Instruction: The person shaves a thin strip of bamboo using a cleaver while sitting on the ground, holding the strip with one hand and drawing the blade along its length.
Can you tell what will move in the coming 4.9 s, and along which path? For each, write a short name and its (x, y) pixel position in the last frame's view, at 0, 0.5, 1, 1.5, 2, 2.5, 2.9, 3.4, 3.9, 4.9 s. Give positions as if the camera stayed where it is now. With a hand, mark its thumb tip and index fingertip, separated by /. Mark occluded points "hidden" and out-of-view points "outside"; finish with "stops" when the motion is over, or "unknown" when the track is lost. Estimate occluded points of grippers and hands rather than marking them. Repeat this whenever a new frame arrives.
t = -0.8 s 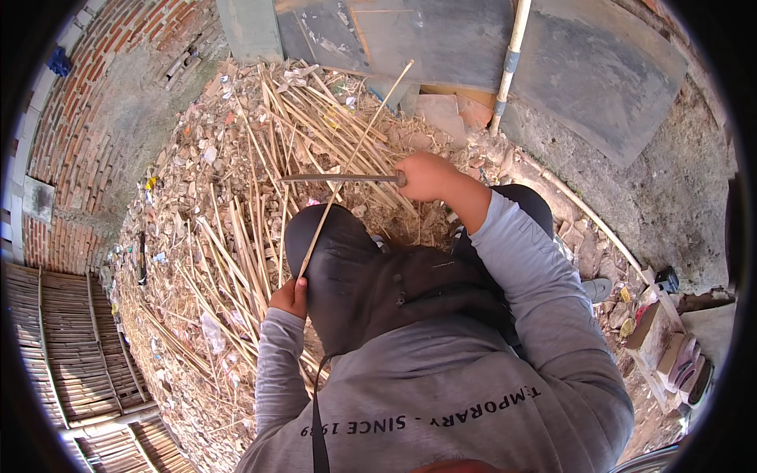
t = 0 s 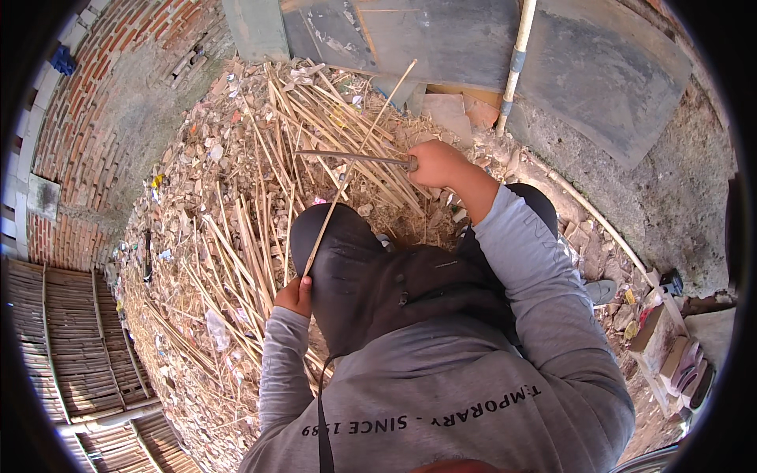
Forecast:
right hand: (413, 176)/(412, 163) (414, 176)/(412, 165) (410, 179)/(412, 166) (408, 179)/(410, 164) (411, 181)/(412, 168) (410, 183)/(411, 173) (409, 186)/(409, 174) (407, 188)/(408, 176) (405, 189)/(407, 177) (411, 172)/(412, 159)

